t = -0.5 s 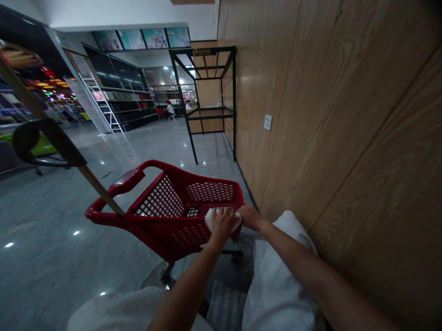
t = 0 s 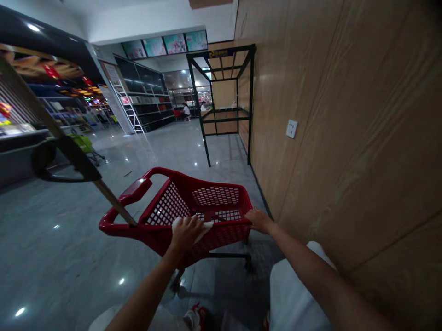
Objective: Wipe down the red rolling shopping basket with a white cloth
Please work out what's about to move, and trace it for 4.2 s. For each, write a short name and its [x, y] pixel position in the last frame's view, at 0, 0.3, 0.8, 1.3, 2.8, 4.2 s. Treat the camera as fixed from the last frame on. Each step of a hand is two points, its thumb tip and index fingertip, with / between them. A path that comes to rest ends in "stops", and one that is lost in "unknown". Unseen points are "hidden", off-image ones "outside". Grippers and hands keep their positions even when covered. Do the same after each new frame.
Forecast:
red rolling shopping basket: [188, 216] [185, 210] [189, 201] [194, 199] [203, 195] [201, 194]
white cloth: [192, 227] [218, 221] [196, 214] [211, 213] [210, 209] [212, 209]
left hand: [201, 227]/[200, 224] [231, 218]/[227, 218] [206, 214]/[204, 212] [217, 213]/[217, 211] [216, 209]/[215, 207] [220, 208]/[216, 208]
right hand: [246, 226]/[245, 222] [240, 222]/[239, 218] [236, 218]/[237, 214] [237, 220]/[239, 217] [230, 212]/[230, 210] [229, 210]/[228, 210]

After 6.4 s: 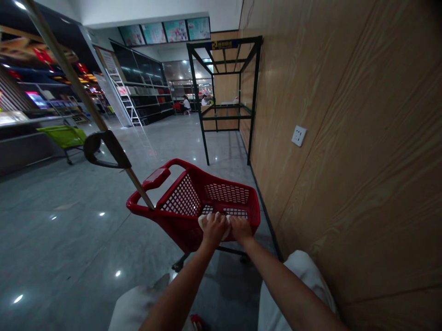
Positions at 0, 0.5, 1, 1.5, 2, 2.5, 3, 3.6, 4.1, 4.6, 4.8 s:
red rolling shopping basket: [200, 204] [199, 204] [201, 203] [216, 202] [226, 197] [229, 198] [234, 200] [236, 197] [231, 190] [227, 191] [227, 190]
white cloth: [213, 223] [188, 219] [212, 222] [177, 215] [175, 196] [180, 205] [217, 218] [191, 194] [201, 191] [213, 194] [210, 193]
left hand: [227, 223]/[225, 219] [200, 220]/[195, 217] [214, 225]/[219, 217] [175, 217]/[187, 207] [181, 193]/[184, 188] [195, 203]/[196, 202] [220, 220]/[224, 212] [189, 191]/[193, 180] [203, 184]/[207, 179] [219, 186]/[224, 182] unknown
right hand: [231, 222]/[229, 218] [227, 225]/[229, 222] [231, 223]/[231, 220] [251, 206]/[250, 199] [206, 207]/[196, 195] [211, 214]/[197, 205] [243, 227]/[228, 212] [212, 209]/[214, 193] [218, 214]/[217, 199] [231, 212]/[226, 198] [230, 211]/[225, 198]

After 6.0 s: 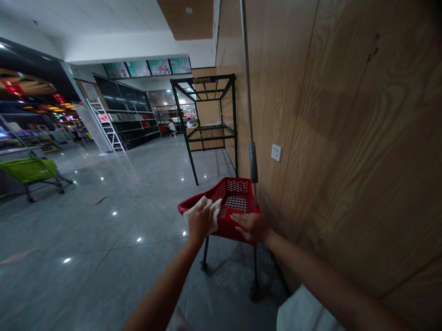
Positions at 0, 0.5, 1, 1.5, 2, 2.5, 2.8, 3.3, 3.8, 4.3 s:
red rolling shopping basket: [227, 207] [225, 211] [228, 214] [219, 227] [207, 229] [203, 235] [204, 247] [205, 273] [202, 292] [205, 292]
white cloth: [207, 215] [186, 220] [209, 234] [225, 258] [215, 245] [221, 246] [229, 257] [240, 280] [229, 288] [235, 293]
left hand: [215, 209]/[216, 203] [192, 208]/[191, 212] [212, 222]/[210, 226] [226, 251]/[232, 245] [212, 233]/[215, 237] [218, 235]/[221, 240] [225, 243]/[228, 249] [240, 268]/[242, 266] [226, 275]/[230, 267] [234, 276]/[236, 270]
right hand: [237, 228]/[230, 218] [239, 231]/[231, 221] [257, 215]/[249, 207] [248, 230]/[239, 232] [222, 250]/[225, 243] [229, 236]/[233, 233] [237, 242]/[242, 245] [253, 262]/[259, 265] [255, 279]/[253, 272] [252, 279]/[250, 272]

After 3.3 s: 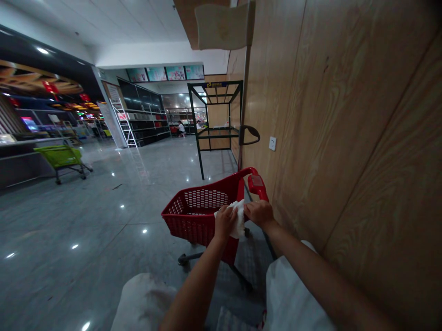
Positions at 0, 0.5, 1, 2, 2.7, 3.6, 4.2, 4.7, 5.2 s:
red rolling shopping basket: [211, 211] [209, 218] [210, 219] [212, 221] [208, 222] [207, 224] stops
white cloth: [235, 219] [227, 225] [231, 226] [232, 226] [217, 231] [215, 233] [224, 229] [225, 228] [210, 237]
left hand: [235, 211]/[237, 212] [225, 217]/[228, 214] [231, 215]/[233, 213] [234, 211]/[232, 218] [235, 212]/[232, 217] [222, 216]/[220, 221] [228, 221]/[225, 220] [237, 216]/[235, 215] [218, 226]/[215, 227]
right hand: [245, 206]/[249, 211] [245, 212]/[244, 211] [243, 215]/[242, 213] [246, 216]/[245, 214] stops

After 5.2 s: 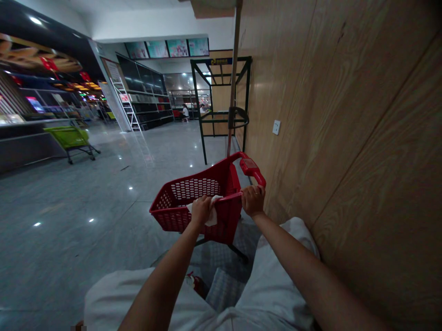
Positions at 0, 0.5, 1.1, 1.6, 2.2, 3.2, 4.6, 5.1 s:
red rolling shopping basket: [204, 200] [203, 200] [203, 197] [207, 200] [213, 199] [211, 200] [216, 186] [221, 186]
white cloth: [208, 211] [213, 208] [215, 205] [193, 214] [214, 213] [194, 219] [186, 219] [204, 218]
left hand: [216, 201]/[213, 202] [220, 203]/[216, 200] [223, 201]/[222, 198] [200, 211]/[202, 205] [220, 207]/[219, 205] [200, 215]/[201, 209] [191, 213]/[194, 211] [209, 215]/[215, 211]
right hand: [243, 194]/[240, 192] [244, 193]/[242, 190] [227, 199]/[226, 194] [232, 203]/[233, 195] [228, 203]/[229, 201] [224, 208]/[227, 203] [209, 216]/[203, 203] [236, 203]/[230, 196]

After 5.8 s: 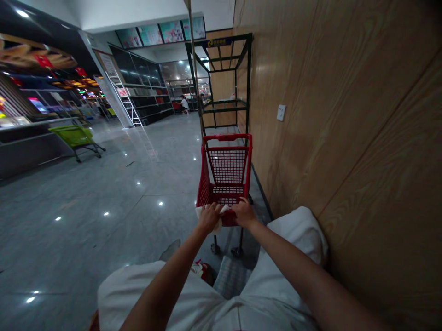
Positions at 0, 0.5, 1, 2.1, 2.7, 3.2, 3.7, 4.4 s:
red rolling shopping basket: [225, 179] [222, 178] [220, 179] [219, 180] [218, 182] [217, 180] [217, 180] [218, 184]
white cloth: [213, 216] [224, 214] [209, 216] [210, 219] [210, 219] [216, 217] [211, 218] [198, 221]
left hand: [224, 212]/[223, 208] [231, 209]/[231, 204] [213, 215]/[211, 208] [215, 218]/[215, 212] [214, 219]/[214, 214] [228, 217]/[226, 212] [222, 219]/[221, 212] [202, 223]/[206, 217]

